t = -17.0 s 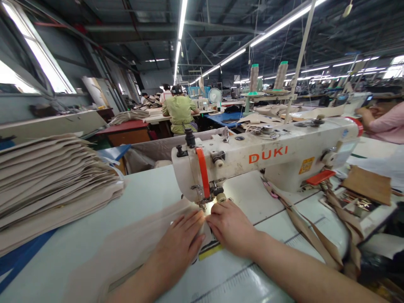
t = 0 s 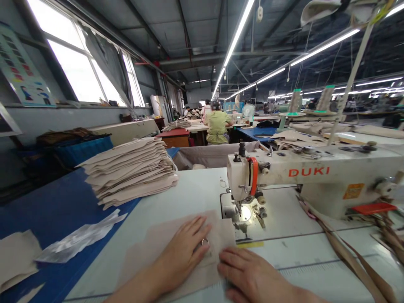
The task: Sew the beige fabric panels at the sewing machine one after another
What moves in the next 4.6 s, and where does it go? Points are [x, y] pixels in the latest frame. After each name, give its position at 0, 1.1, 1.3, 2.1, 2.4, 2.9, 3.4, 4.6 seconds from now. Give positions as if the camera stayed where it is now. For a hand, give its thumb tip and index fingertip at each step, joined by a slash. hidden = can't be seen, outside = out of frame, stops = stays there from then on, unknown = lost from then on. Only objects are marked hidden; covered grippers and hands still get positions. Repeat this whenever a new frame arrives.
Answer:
beige fabric panel with zipper: [177, 257] [185, 261] [184, 260] [183, 261] [184, 257] [182, 250] [184, 241] [190, 237]
right hand: [228, 300]/[216, 274] [235, 243]/[227, 245] [235, 243]/[229, 247] [239, 245]/[227, 245] [242, 286]/[229, 268] [239, 286]/[231, 270] [237, 267]/[234, 260] [243, 264]/[234, 261]

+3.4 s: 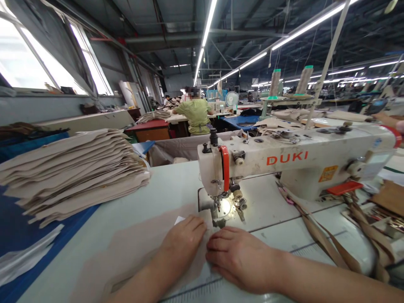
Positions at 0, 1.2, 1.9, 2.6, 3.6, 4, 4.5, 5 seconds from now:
beige fabric panel with zipper: [145, 257] [154, 250] [155, 255] [160, 243] [161, 250] [162, 243] [165, 234] [167, 230]
small white label: [179, 221] [179, 229] [181, 229] [188, 219] [186, 228] [189, 222] [191, 214] [191, 212]
left hand: [197, 230]/[206, 236] [195, 237]/[210, 232] [198, 238]/[211, 232] [211, 228]/[218, 218] [214, 241]/[217, 227] [215, 233]/[219, 221] [215, 224]/[220, 214] [215, 221]/[221, 212]
right hand: [211, 274]/[209, 266] [219, 269]/[209, 267] [217, 238]/[214, 239] [223, 224]/[223, 228] [221, 225]/[218, 225] [223, 222]/[221, 223] [225, 219]/[224, 222] [225, 217]/[223, 219]

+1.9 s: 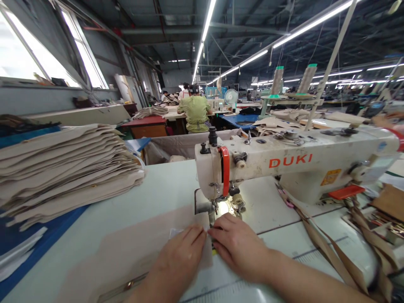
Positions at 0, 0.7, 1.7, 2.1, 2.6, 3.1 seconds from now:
beige fabric panel with zipper: [146, 263] [153, 249] [153, 257] [154, 249] [158, 239] [160, 234]
small white label: [175, 233] [184, 222] [181, 233] [184, 225] [187, 217] [187, 215]
left hand: [194, 243]/[207, 236] [207, 232]/[215, 221] [211, 247]/[214, 231] [212, 238]/[216, 224] [213, 227]/[218, 217] [213, 225]/[218, 214]
right hand: [214, 243]/[211, 244] [220, 228]/[220, 232] [219, 229]/[216, 229] [220, 225]/[218, 226] [222, 222]/[221, 225] [222, 220]/[221, 222]

